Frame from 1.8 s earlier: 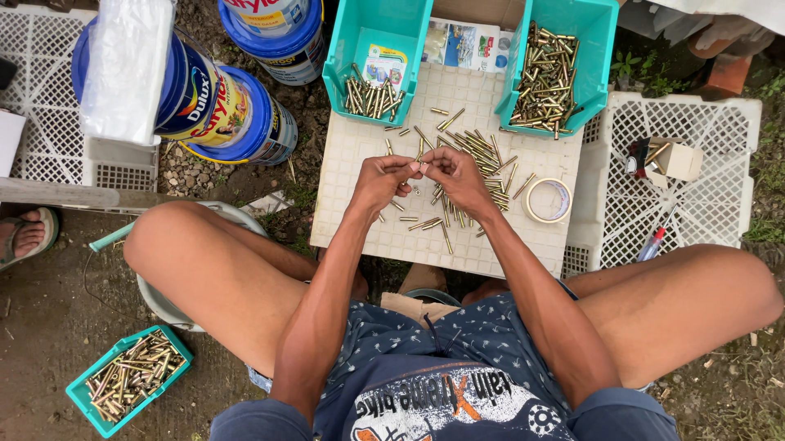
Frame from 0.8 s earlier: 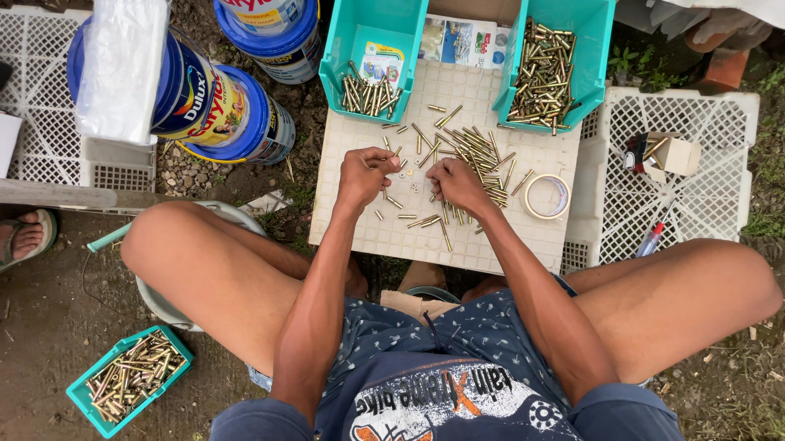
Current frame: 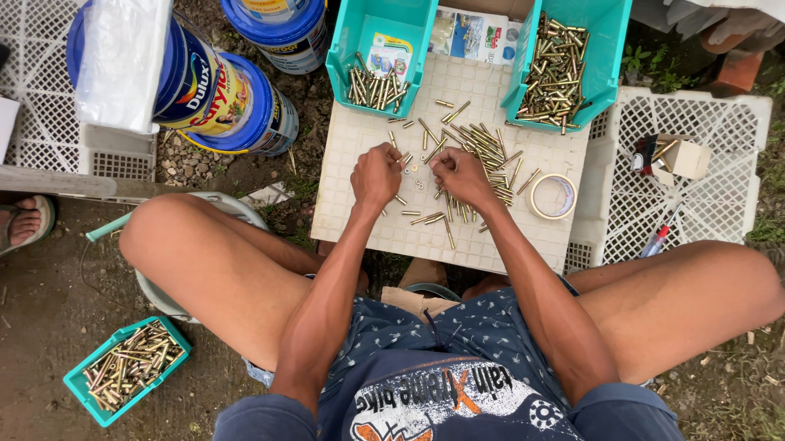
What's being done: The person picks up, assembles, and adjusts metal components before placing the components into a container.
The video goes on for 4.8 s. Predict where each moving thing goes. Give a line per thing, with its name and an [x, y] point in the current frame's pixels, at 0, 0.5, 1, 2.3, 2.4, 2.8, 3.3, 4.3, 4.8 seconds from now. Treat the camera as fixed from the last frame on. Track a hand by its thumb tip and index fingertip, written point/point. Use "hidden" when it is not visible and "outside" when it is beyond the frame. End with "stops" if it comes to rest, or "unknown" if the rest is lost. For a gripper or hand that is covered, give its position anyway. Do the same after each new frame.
brass-colored anchor bolt: [401, 159] [408, 161] [419, 160] [426, 166] [428, 167] [425, 168] [429, 170] [433, 172] [424, 161]
left hand: [399, 167]/[399, 163] [405, 167]/[405, 167] [419, 165]/[417, 161] [430, 168]/[437, 162] [430, 170]/[437, 164] [423, 171]/[428, 165] [432, 173]/[438, 166] [438, 178]/[444, 170] [433, 166]/[434, 156]
right hand: [433, 167]/[432, 167] [435, 170]/[435, 169] [435, 156]/[436, 152] [455, 151]/[444, 146] [454, 152]/[443, 147] [440, 171]/[441, 151] [441, 168]/[443, 149] [448, 162]/[453, 140] [449, 161]/[452, 147]

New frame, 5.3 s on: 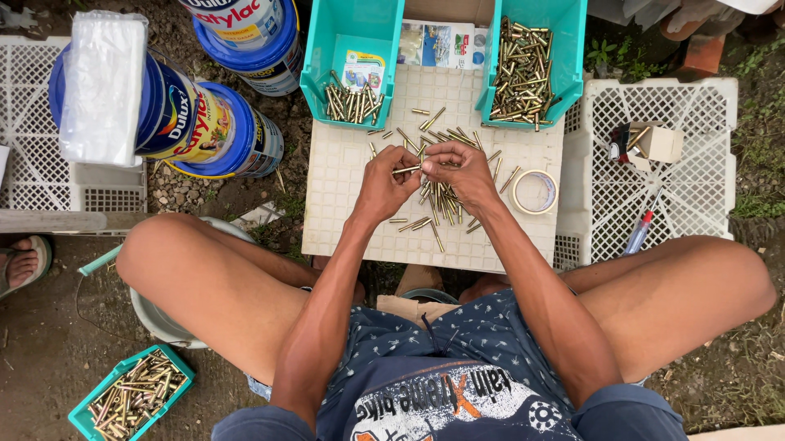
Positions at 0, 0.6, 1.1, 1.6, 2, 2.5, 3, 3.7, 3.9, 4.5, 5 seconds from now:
brass-colored anchor bolt: [407, 170] [408, 171] [405, 170] [403, 171] [403, 171] [404, 173] [404, 173] [404, 173] [404, 175] [425, 165] [442, 171]
left hand: [419, 176]/[419, 164] [418, 176]/[418, 164] [412, 175]/[412, 167] [412, 175]/[409, 167] [411, 175]/[410, 168] [411, 177]/[410, 171] [412, 175]/[410, 169] [415, 177]/[409, 172] [415, 178]/[410, 171] [411, 159]/[416, 175] [436, 166]/[435, 178]
right hand: [422, 167]/[429, 149] [419, 172]/[425, 148] [419, 174]/[422, 148] [418, 170]/[419, 154] [420, 166]/[421, 162] [421, 159]/[428, 173] [423, 167]/[425, 173] [421, 174]/[417, 164] [418, 167]/[421, 176] [441, 151]/[442, 185] [461, 161]/[458, 204]

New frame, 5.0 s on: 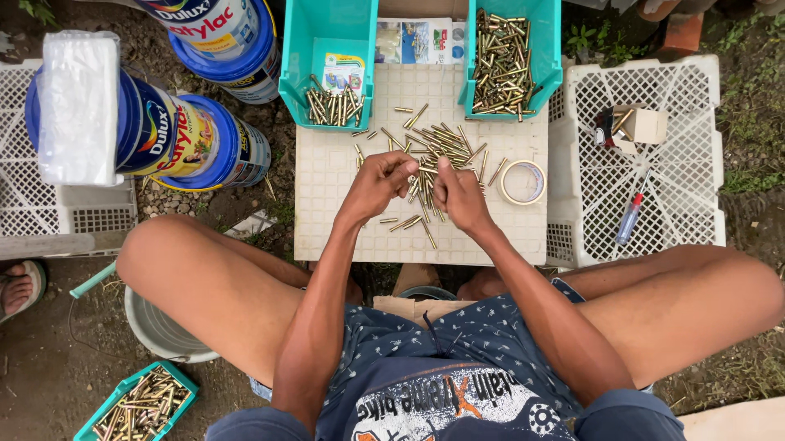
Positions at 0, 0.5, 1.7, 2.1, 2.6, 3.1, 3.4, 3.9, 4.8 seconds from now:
brass-colored anchor bolt: [426, 169] [426, 170] [419, 169] [418, 170] [423, 169] [421, 165] [412, 167] [405, 166] [368, 152]
left hand: [418, 164]/[419, 176] [417, 152]/[408, 180] [411, 157]/[405, 181] [411, 157]/[409, 181] [414, 166]/[421, 164] [411, 166]/[419, 158] [401, 166]/[411, 159] [392, 160]/[401, 172] [362, 161]/[370, 158]
right hand: [444, 158]/[444, 201] [446, 162]/[438, 197] [435, 159]/[438, 189] [437, 166]/[438, 193] [436, 155]/[443, 184] [436, 154]/[445, 182] [423, 155]/[437, 181] [422, 153]/[429, 186] [429, 153]/[418, 173]

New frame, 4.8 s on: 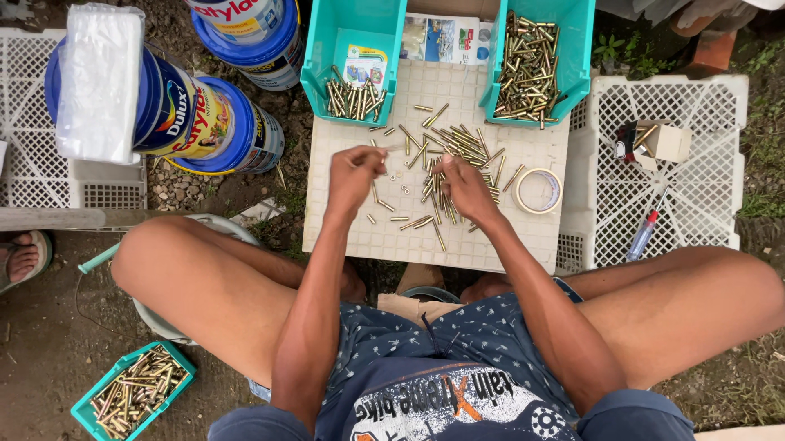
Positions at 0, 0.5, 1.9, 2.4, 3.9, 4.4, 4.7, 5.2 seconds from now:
brass-colored anchor bolt: hidden hidden hidden hidden [460, 163] [446, 153] stops
short brass-colored sleeve: hidden hidden hidden hidden hidden [407, 142] [413, 148] [432, 152]
left hand: [382, 156]/[391, 154] [367, 128]/[352, 119] [383, 167]/[369, 160] [389, 172]/[384, 170] [421, 164]/[424, 145] [422, 145]/[422, 142] [429, 149]/[425, 144] [423, 146]/[432, 143]
right hand: [450, 154]/[436, 173] [436, 182]/[438, 185] [420, 186]/[413, 182] [428, 188]/[426, 183] [462, 166]/[461, 155] [461, 157]/[461, 146] stops

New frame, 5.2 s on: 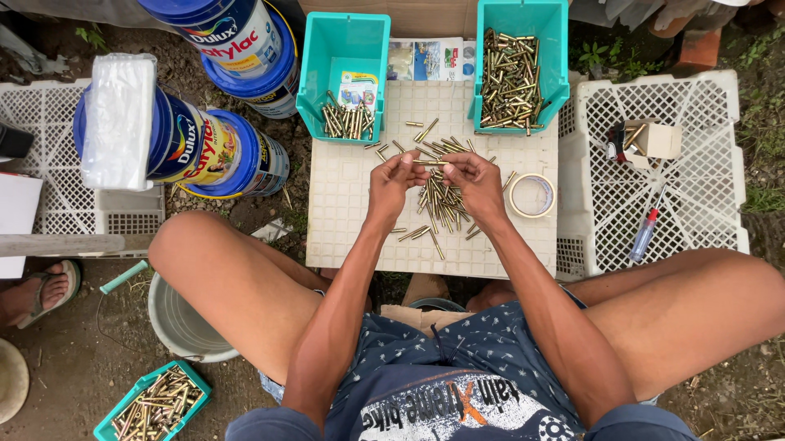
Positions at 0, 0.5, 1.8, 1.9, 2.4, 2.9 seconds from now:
brass-colored anchor bolt: [429, 163] [422, 175] [391, 166] [383, 163] [347, 166] [339, 170]
left hand: [410, 157]/[419, 154] [390, 149]/[424, 152] [377, 166]/[389, 163] [369, 164]/[381, 161] [351, 166]/[353, 162] [345, 169]/[341, 169]
right hand: [444, 166]/[443, 156] [437, 171]/[436, 162] [419, 178]/[419, 171] [414, 179]/[414, 174] [402, 172]/[399, 169] [388, 169]/[386, 166]

